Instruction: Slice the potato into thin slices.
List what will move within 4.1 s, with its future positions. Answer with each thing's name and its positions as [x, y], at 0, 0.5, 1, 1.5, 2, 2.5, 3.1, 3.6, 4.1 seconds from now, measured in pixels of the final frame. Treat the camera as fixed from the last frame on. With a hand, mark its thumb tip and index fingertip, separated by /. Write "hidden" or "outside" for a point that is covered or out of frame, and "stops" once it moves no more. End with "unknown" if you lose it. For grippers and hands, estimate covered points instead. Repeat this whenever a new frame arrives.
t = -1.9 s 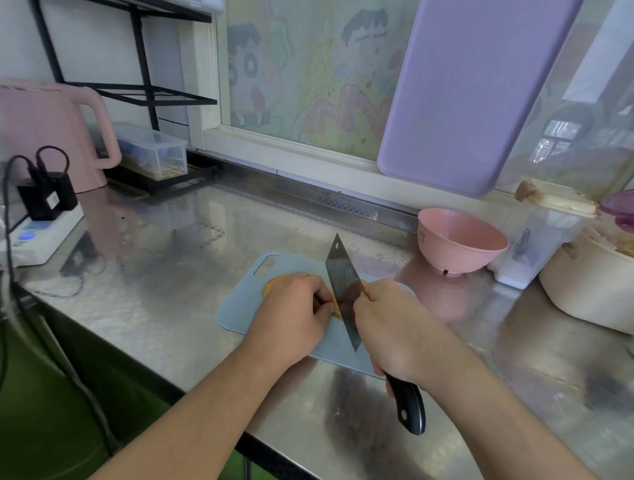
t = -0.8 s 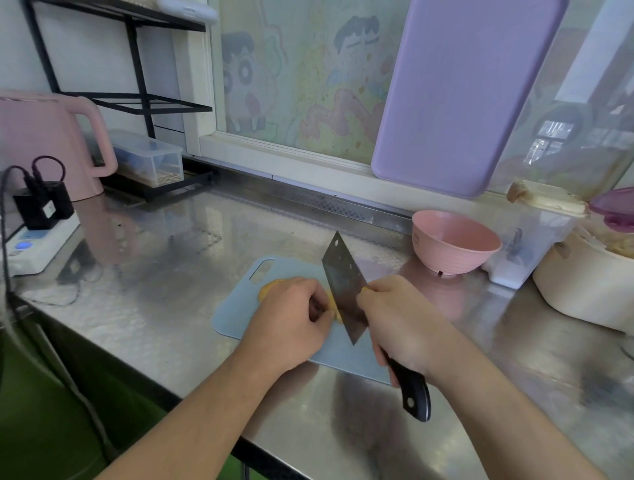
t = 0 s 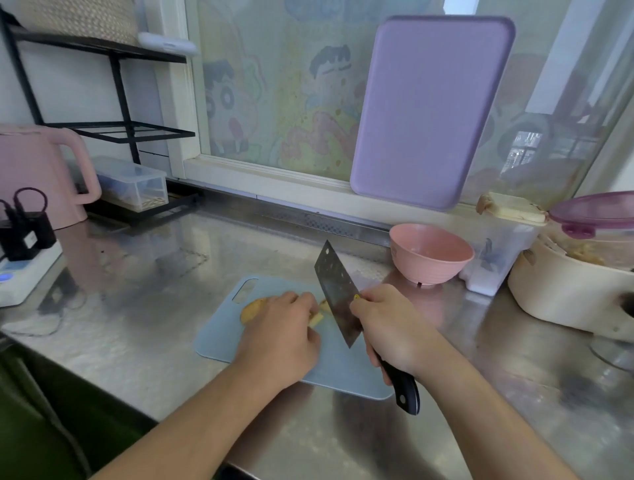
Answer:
cleaver with black handle: [350, 309] [344, 322] [342, 321] [334, 326] [328, 321] [326, 321] [325, 317] [324, 322] [338, 314]
left hand: [311, 323]/[318, 309] [306, 325]/[318, 318] [308, 324]/[312, 323] [308, 326]/[311, 330] [307, 327]/[311, 329] [306, 326]/[312, 328] [305, 325]/[306, 329] [306, 328]/[306, 326] [312, 321]/[309, 324]
right hand: [364, 311]/[366, 327] [357, 317]/[367, 334] [359, 318]/[367, 338] [342, 314]/[349, 335] [336, 309]/[340, 328] [338, 312]/[345, 332] [346, 314]/[353, 333] [334, 314]/[339, 335] [355, 312]/[365, 333]

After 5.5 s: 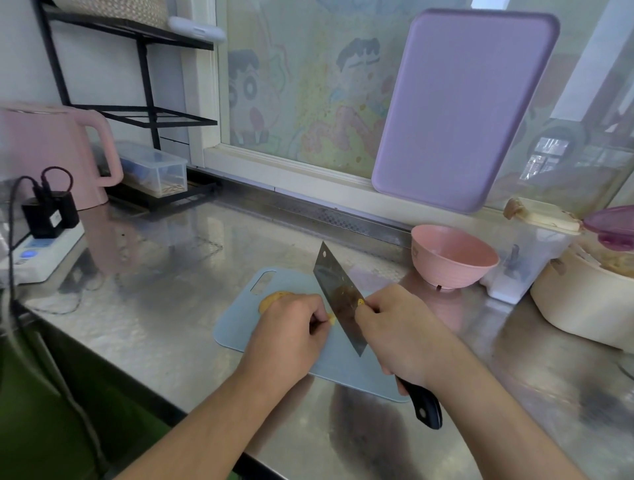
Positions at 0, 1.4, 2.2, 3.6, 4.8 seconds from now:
right hand: [371, 310]/[383, 332] [360, 313]/[368, 335] [368, 313]/[377, 339] [357, 312]/[365, 335] [356, 312]/[363, 338]

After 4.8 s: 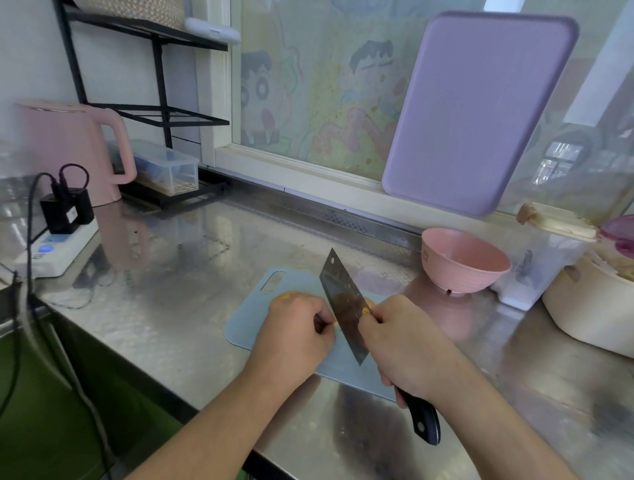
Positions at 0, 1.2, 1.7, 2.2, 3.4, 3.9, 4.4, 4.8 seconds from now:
right hand: [368, 314]/[376, 341] [367, 320]/[375, 345] [375, 325]/[379, 337] [362, 324]/[369, 345] [367, 319]/[375, 344] [367, 367]/[370, 348] [364, 323]/[369, 345] [371, 319]/[380, 344]

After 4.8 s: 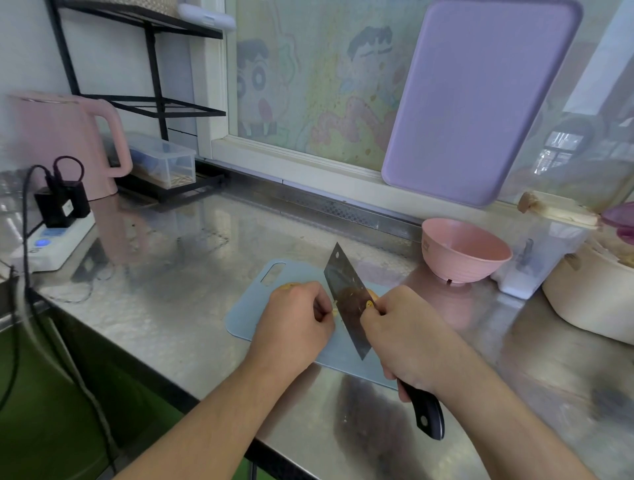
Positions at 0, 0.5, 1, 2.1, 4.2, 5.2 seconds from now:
cleaver with black handle: [359, 316] [350, 325] [366, 314] [362, 294] [369, 289] [448, 244]
cut potato pieces: [335, 312] [345, 310] [354, 308] stops
left hand: [325, 314]/[329, 315] [326, 314]/[329, 313] [328, 308]/[333, 308] [319, 277]/[326, 287] [373, 266]/[371, 267] [356, 236]/[365, 247]
right hand: [372, 309]/[381, 333] [361, 317]/[370, 332] [379, 307]/[390, 333] [375, 307]/[390, 311] [425, 314]/[420, 323] [535, 299]/[530, 268]

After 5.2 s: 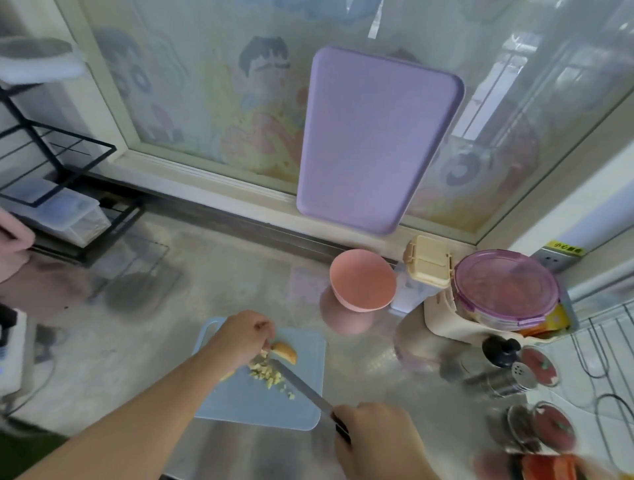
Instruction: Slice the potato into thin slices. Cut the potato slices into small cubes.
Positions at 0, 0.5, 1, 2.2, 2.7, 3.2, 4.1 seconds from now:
cleaver with black handle: [308, 392] [333, 384] [318, 396] [263, 390] [284, 383] [276, 380] [276, 378]
small potato wedge: [284, 351] [286, 352] [272, 311] [241, 327] [260, 345] [264, 362] [263, 369]
left hand: [264, 329]/[270, 342] [279, 349]/[288, 343] [276, 315]/[273, 304] [244, 325]/[244, 317] [266, 348]/[260, 341] [268, 356]/[261, 359] [267, 360]/[260, 369]
right hand: [344, 447]/[347, 423] [341, 418]/[353, 424] [327, 426]/[337, 443] [265, 419]/[275, 436] [284, 413]/[291, 432] [275, 408]/[283, 426] [276, 403]/[270, 418]

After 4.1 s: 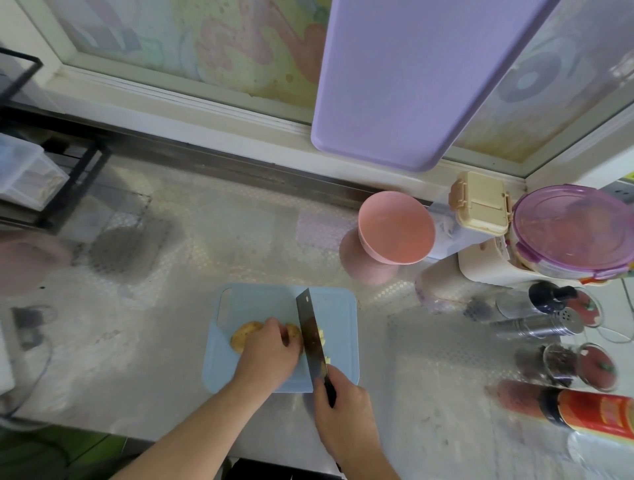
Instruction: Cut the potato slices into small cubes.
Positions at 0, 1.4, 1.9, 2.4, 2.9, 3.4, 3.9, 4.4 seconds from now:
cleaver with black handle: [314, 351] [313, 348] [309, 344] [309, 350] [303, 332] [309, 340] [304, 346] [298, 330]
left hand: [297, 327]/[290, 338] [293, 332]/[291, 345] [291, 332]/[288, 344] [293, 333]/[291, 344] [292, 335]/[290, 344] [289, 336]/[289, 345] stops
right hand: [318, 378]/[316, 396] [316, 377]/[316, 395] [314, 376]/[314, 394] [314, 373]/[327, 399] [309, 365]/[306, 371] [313, 367]/[312, 367] [309, 373]/[306, 361] [302, 364]/[297, 358]

